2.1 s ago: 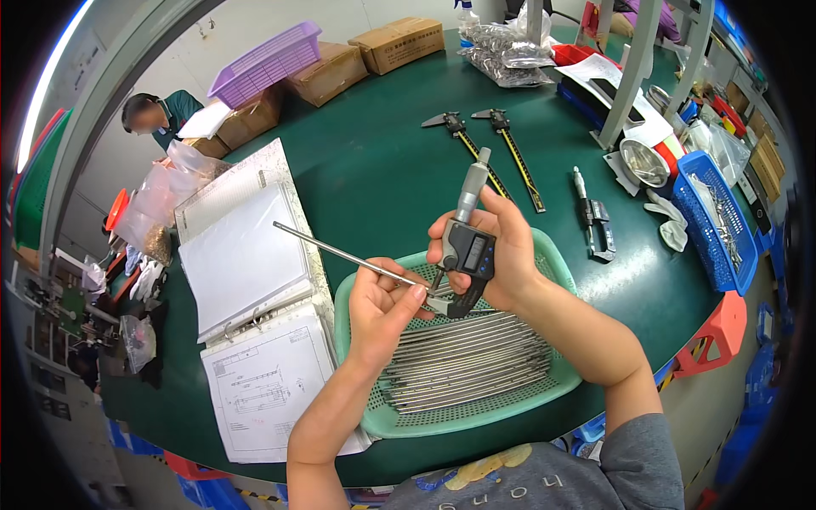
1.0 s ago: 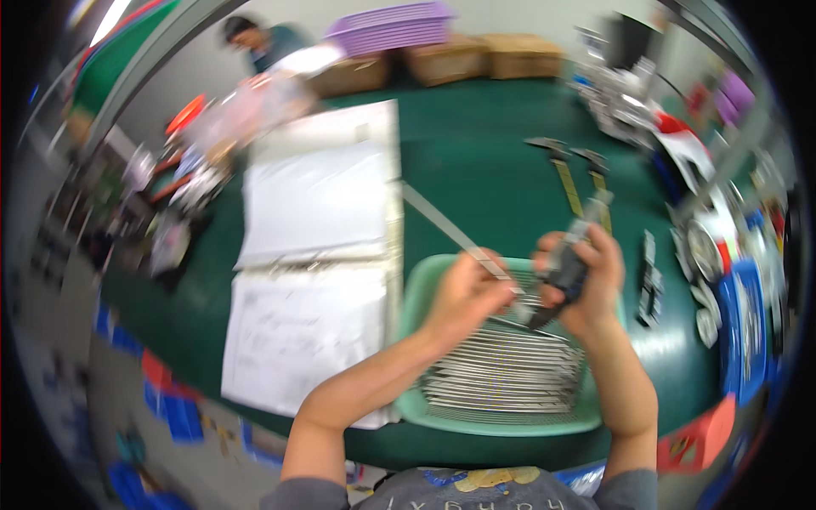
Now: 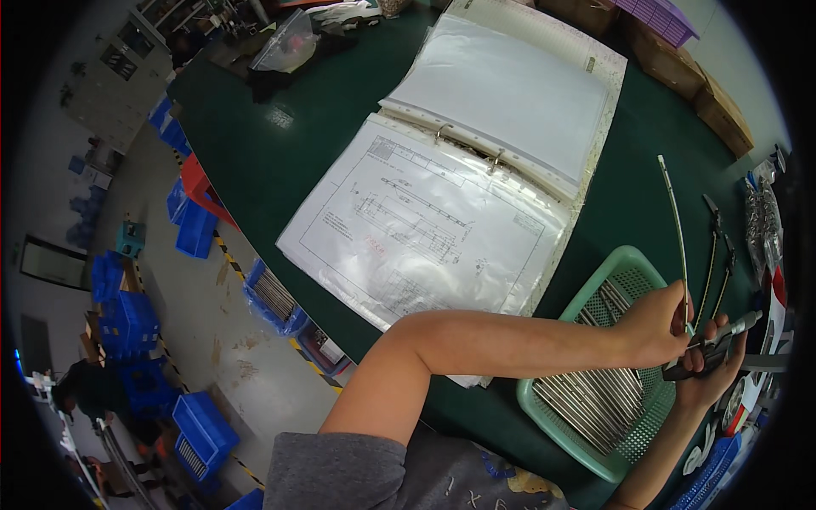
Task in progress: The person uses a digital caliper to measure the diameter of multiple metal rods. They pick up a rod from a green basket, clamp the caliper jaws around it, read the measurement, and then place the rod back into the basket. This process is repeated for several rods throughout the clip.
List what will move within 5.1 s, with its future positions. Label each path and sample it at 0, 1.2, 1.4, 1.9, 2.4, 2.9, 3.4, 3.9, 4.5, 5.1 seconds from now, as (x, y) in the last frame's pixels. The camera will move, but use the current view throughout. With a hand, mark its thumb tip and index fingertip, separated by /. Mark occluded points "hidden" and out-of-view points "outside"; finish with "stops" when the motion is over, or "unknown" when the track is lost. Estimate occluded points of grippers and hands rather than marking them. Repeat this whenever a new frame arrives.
digital micrometer: (710, 352) (709, 349) (710, 348) (710, 341) (699, 323) stops
left hand: (681, 338)/(682, 315) (685, 338)/(683, 320) (684, 338)/(684, 322) (686, 334)/(684, 314) (673, 333)/(670, 305) stops
right hand: (740, 333)/(723, 320) (738, 328)/(722, 316) (741, 327)/(723, 317) (739, 319)/(721, 308) (722, 307)/(707, 298) (719, 310)/(705, 301) stops

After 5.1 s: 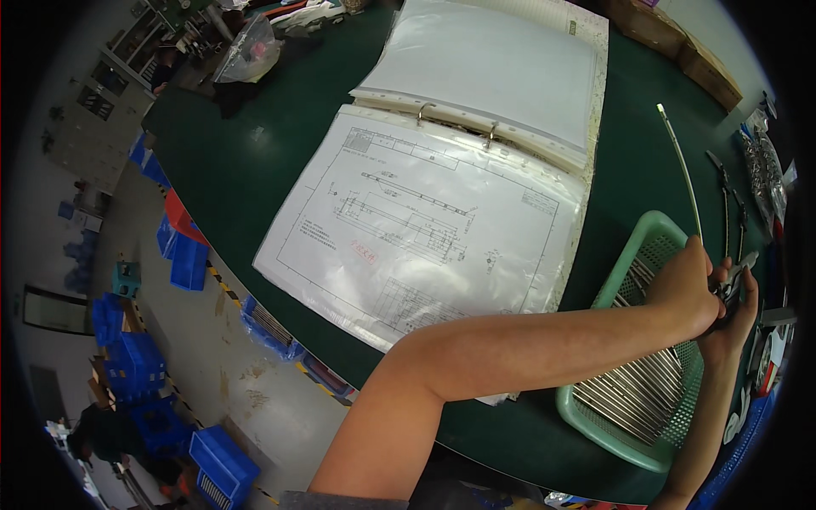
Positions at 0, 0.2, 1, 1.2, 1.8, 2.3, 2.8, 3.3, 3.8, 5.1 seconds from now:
left hand: (714, 310)/(700, 271) (711, 307)/(698, 271) (705, 298)/(698, 270) (704, 297)/(698, 271) (704, 295)/(699, 270) (716, 309)/(701, 269) (703, 300)/(696, 270) (713, 307)/(698, 271) stops

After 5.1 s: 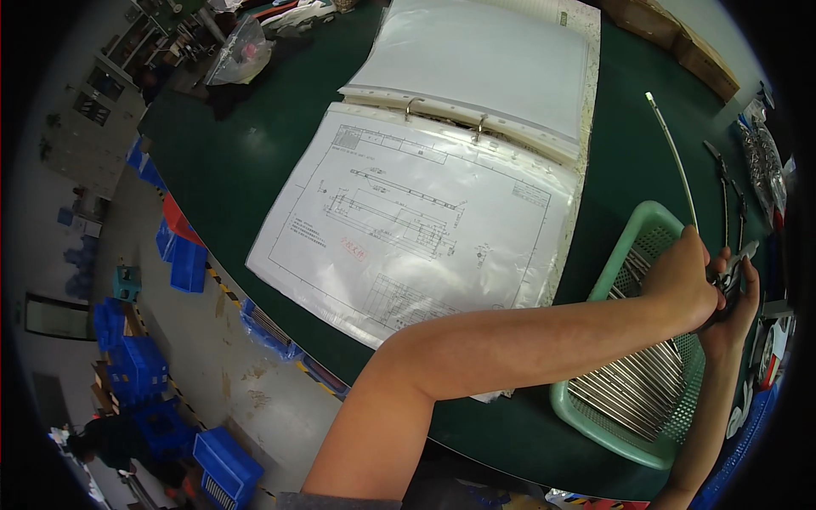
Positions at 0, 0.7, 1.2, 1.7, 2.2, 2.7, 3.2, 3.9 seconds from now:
left hand: (709, 301)/(696, 262) (709, 291)/(698, 260) (707, 292)/(697, 260) (708, 294)/(697, 260) (705, 301)/(696, 261) (705, 296)/(696, 261) (704, 295)/(694, 260) (694, 282)/(692, 258)

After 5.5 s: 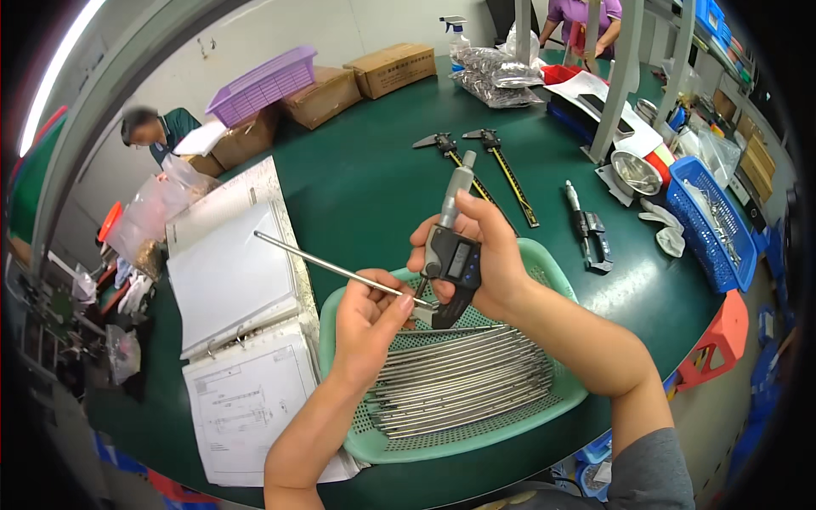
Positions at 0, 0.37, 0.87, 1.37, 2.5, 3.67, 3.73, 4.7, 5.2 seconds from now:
metal rod: (342, 272) (344, 273) (347, 274) (345, 247) (354, 234) (355, 236) (355, 234) (348, 277) (337, 276)
digital micrometer: (453, 249) (452, 249) (455, 254) (472, 244) (480, 233) (484, 231) (486, 229) (451, 252) (459, 254)
left hand: (409, 298)/(397, 282) (409, 299)/(395, 282) (410, 298)/(398, 282) (418, 294)/(405, 280) (443, 291)/(420, 275) (441, 289)/(419, 275) (440, 288)/(419, 276) (412, 305)/(395, 287) (406, 300)/(392, 284)
right hand: (466, 191)/(421, 241) (468, 185)/(423, 241) (467, 189)/(425, 241) (473, 186)/(440, 219) (475, 204)/(451, 223) (473, 203)/(451, 218) (475, 203)/(454, 218) (471, 191)/(421, 241) (479, 193)/(427, 242)

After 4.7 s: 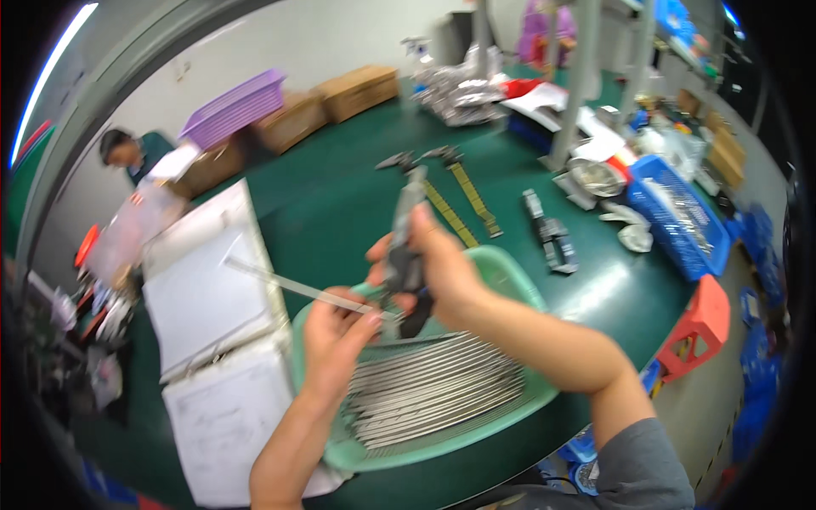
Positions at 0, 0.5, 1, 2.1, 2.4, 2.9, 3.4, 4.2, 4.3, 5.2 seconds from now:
metal rod: (310, 292) (299, 292) (300, 291) (304, 291) (307, 291) (305, 293) (312, 293) (318, 298) (321, 298) (330, 301)
left hand: (373, 316)/(356, 300) (366, 311)/(352, 297) (364, 309)/(351, 298) (364, 309)/(354, 297) (369, 311)/(358, 299) (355, 307)/(357, 300) (364, 308)/(368, 303) (350, 303)/(353, 300) (352, 304)/(356, 301) (356, 307)/(364, 303)

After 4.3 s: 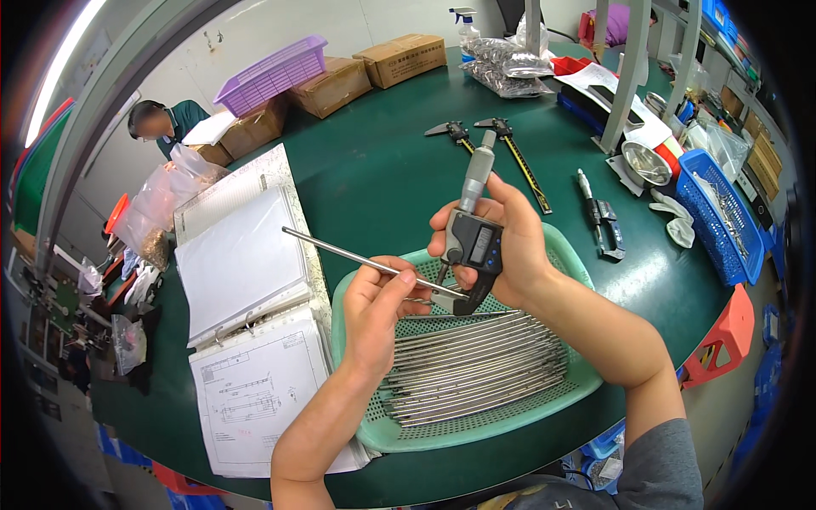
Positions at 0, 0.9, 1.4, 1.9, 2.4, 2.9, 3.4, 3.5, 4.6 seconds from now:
metal rod: (372, 264) (382, 268) (383, 268) (394, 272) (399, 274) (406, 277) (409, 278) (421, 279) (423, 290)

